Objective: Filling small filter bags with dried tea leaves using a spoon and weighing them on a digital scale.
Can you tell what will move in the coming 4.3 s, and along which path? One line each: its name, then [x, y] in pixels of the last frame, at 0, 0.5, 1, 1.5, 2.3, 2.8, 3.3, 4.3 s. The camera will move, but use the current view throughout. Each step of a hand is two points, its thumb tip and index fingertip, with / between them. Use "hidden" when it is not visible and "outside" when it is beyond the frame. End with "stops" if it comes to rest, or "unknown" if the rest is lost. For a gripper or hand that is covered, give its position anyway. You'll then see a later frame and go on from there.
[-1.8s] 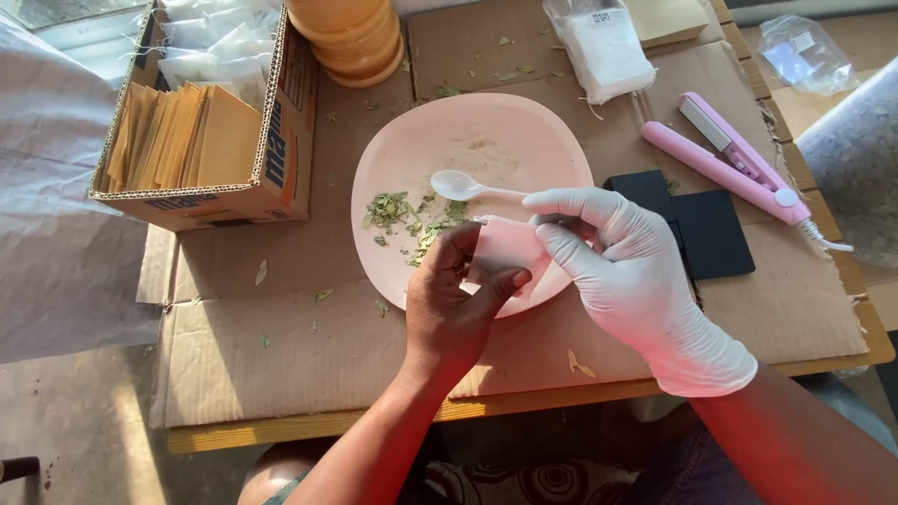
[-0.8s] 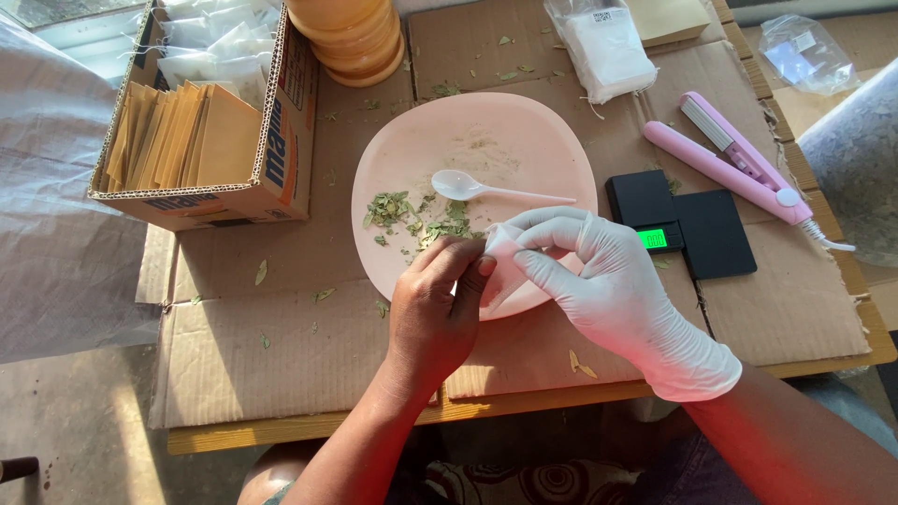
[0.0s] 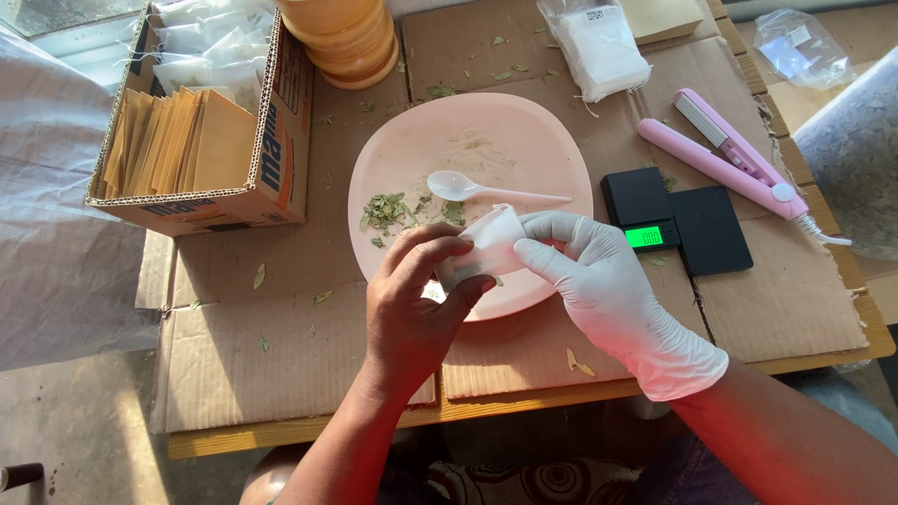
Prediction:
small white filter bag with tea leaves: [484, 245] [472, 246] [433, 244] [431, 237] [431, 234] [433, 226] [420, 232] [449, 242]
left hand: [490, 272]/[469, 245] [465, 272]/[452, 248] [417, 266]/[427, 232] [411, 256]/[423, 230] [413, 250]/[418, 238] [408, 239]/[422, 223] [405, 244]/[417, 221] [434, 250]/[435, 234]
right hand: [504, 243]/[499, 242] [518, 242]/[507, 233] [530, 235]/[515, 228] [531, 236]/[516, 228] [531, 236]/[516, 230] [530, 236]/[517, 231] [526, 238]/[515, 231] [483, 251]/[476, 221]

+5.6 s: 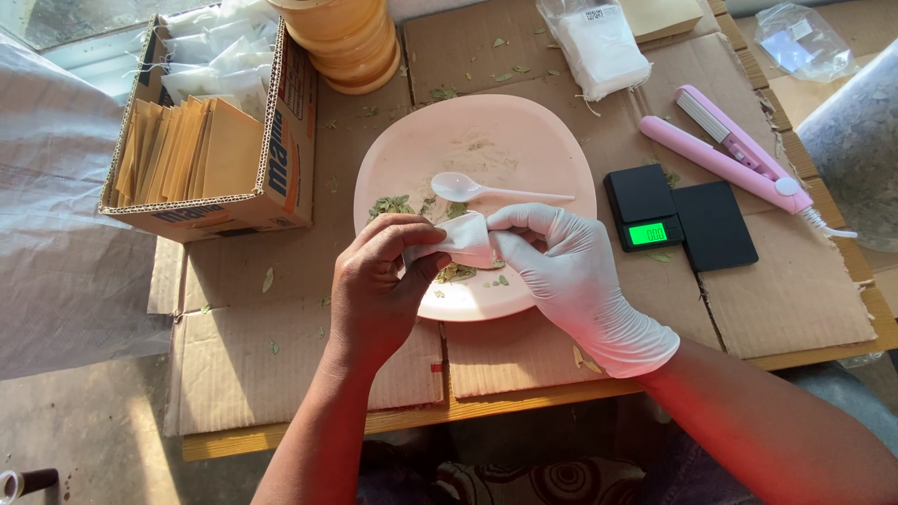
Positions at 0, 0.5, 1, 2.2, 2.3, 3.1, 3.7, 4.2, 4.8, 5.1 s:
small white filter bag with tea leaves: [459, 240] [442, 235] [417, 225] [462, 239] [461, 240] [486, 258] [489, 260] [483, 262] [495, 269] [480, 268]
left hand: [447, 252]/[441, 239] [434, 251]/[421, 229] [421, 248]/[397, 214] [448, 252]/[461, 229] [450, 253]/[459, 232] [471, 266]/[470, 240] [467, 260]/[478, 240] [474, 269]/[485, 249] [485, 274]/[491, 262] [478, 269]/[474, 264]
right hand: [489, 235]/[481, 220] [503, 228]/[495, 209] [488, 234]/[473, 214] [490, 235]/[488, 234] [494, 233]/[491, 232] [510, 253]/[490, 250] [519, 247]/[496, 248] [510, 280]/[488, 260] [503, 277]/[487, 263] [500, 272]/[491, 262]

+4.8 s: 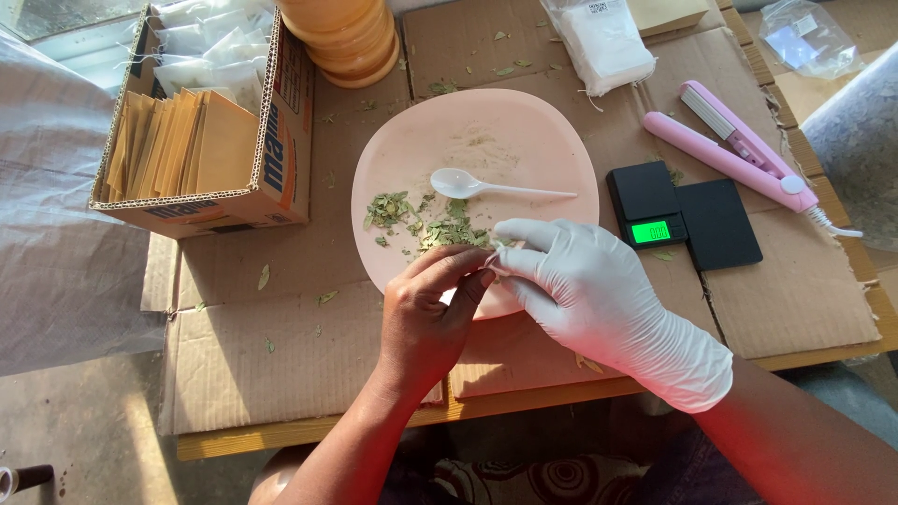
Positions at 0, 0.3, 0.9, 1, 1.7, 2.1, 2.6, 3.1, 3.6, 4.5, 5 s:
small white filter bag with tea leaves: [497, 265] [482, 264] [505, 266] [517, 249] [650, 163] [645, 173] stops
left hand: [487, 270]/[493, 258] [480, 265]/[475, 260] [489, 272]/[475, 242] [486, 278]/[469, 240] [460, 262]/[452, 237] [460, 265]/[453, 237] [460, 265]/[453, 236] [459, 264]/[454, 238] stops
right hand: [505, 274]/[489, 259] [502, 268]/[493, 258] [528, 247]/[513, 209] [544, 225]/[533, 187] [683, 133]/[676, 96] [680, 148]/[647, 123] [676, 138]/[650, 133] [658, 122]/[671, 133] [658, 129]/[674, 134] [670, 123]/[672, 152] [685, 140]/[648, 123]

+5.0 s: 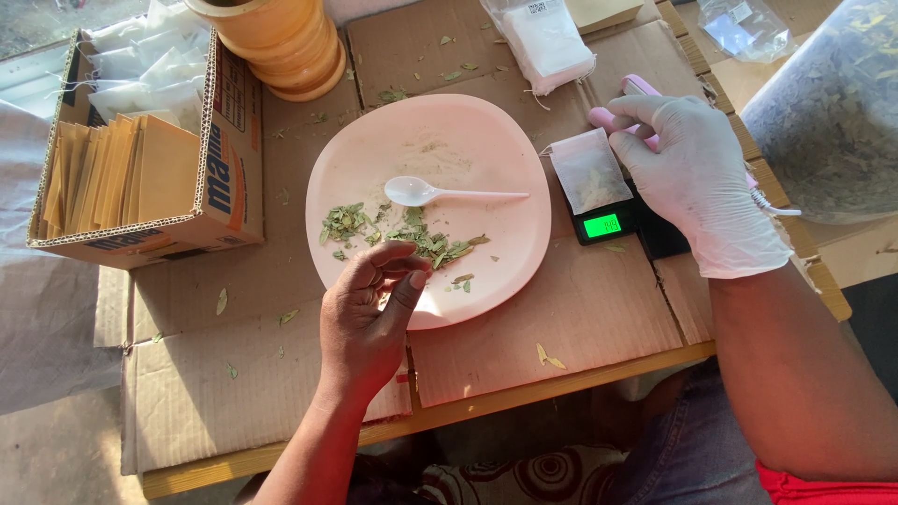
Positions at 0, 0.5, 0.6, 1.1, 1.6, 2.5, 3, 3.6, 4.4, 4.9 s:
small white filter bag with tea leaves: [589, 171] [589, 171] [589, 171] [586, 172] [590, 165] [442, 232] [430, 244] [429, 261] [436, 258] [443, 254]
left hand: [421, 276]/[414, 251] [422, 276]/[415, 251] [422, 277]/[415, 251] [421, 276]/[416, 251] [422, 275]/[417, 251] [435, 270]/[413, 231] [447, 275]/[413, 228] [433, 255]/[414, 247] [429, 261]/[429, 261] [466, 282]/[428, 229]
right hand: [626, 135]/[591, 120] [624, 135]/[596, 118] [621, 136]/[600, 125] [599, 136]/[594, 116] [608, 118]/[600, 114] [490, 221]/[484, 195] [469, 250]/[462, 219] [454, 262]/[449, 228] [443, 266]/[435, 249] [468, 237]/[466, 226]

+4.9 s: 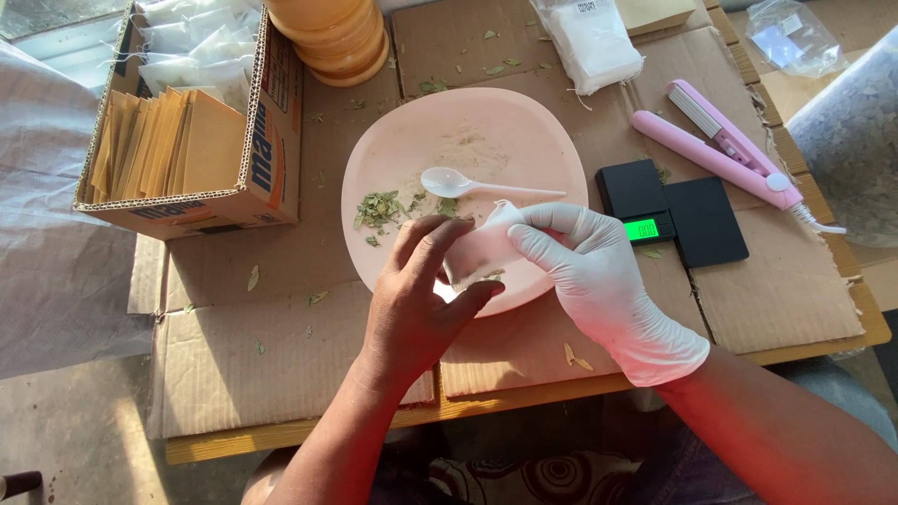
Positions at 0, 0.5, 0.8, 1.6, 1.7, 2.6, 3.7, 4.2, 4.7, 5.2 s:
small white filter bag with tea leaves: [481, 247] [474, 241] [445, 229] [434, 216] [435, 215] [427, 219] [414, 212] [426, 217] [434, 228] [464, 244]
left hand: [500, 277]/[468, 221] [471, 261]/[455, 230] [431, 250]/[419, 216] [406, 231]/[428, 189] [408, 232]/[427, 193] [398, 231]/[405, 212] [379, 214]/[387, 211] [397, 224]/[396, 235] [412, 231]/[408, 227] [440, 244]/[443, 236]
right hand: [505, 232]/[503, 221] [500, 234]/[493, 225] [524, 214]/[511, 200] [541, 212]/[524, 203] [541, 211]/[525, 202] [537, 212]/[522, 204] [531, 217]/[514, 209] [534, 215]/[521, 208] [508, 234]/[495, 217] [500, 252]/[484, 235]

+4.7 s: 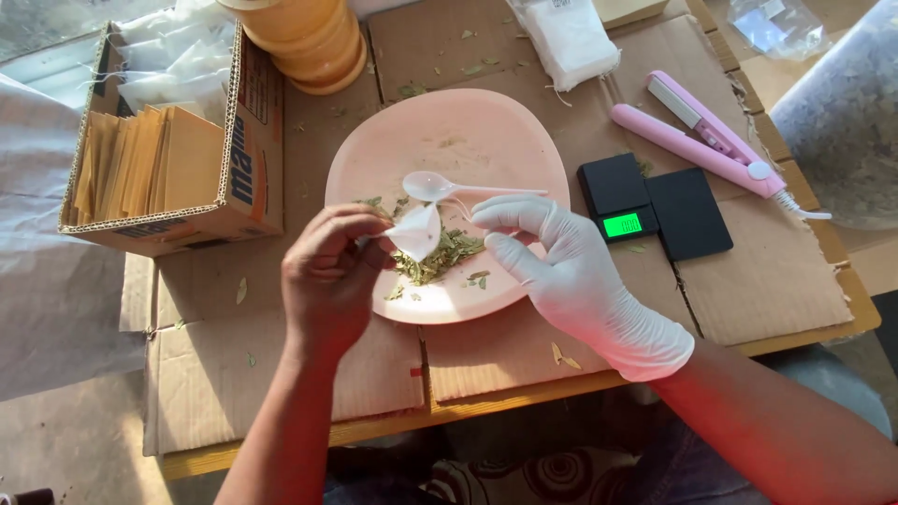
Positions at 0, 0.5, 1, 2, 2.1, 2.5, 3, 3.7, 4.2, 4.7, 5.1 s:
small white filter bag with tea leaves: [414, 233] [444, 248] [455, 244] [433, 230] [433, 243] [424, 225] [442, 253] [469, 250] [477, 250] [475, 249] [488, 247]
left hand: [392, 237]/[389, 233] [422, 248]/[425, 240] [428, 252]/[433, 251] [396, 233]/[410, 234] [396, 234]/[411, 233] [395, 211]/[400, 206] [419, 250]/[432, 233] [483, 286]/[472, 272] [477, 286]/[473, 261] [473, 273]/[469, 265] [494, 292]/[485, 256]
right hand: [488, 236]/[475, 220] [479, 255]/[461, 238] [456, 273]/[440, 241] [452, 272]/[460, 185] [453, 274]/[432, 224] [479, 250]/[464, 190] [474, 260]/[467, 187] [502, 228]/[497, 199] [504, 239]/[492, 202] [498, 248]/[487, 201] [513, 231]/[498, 192]

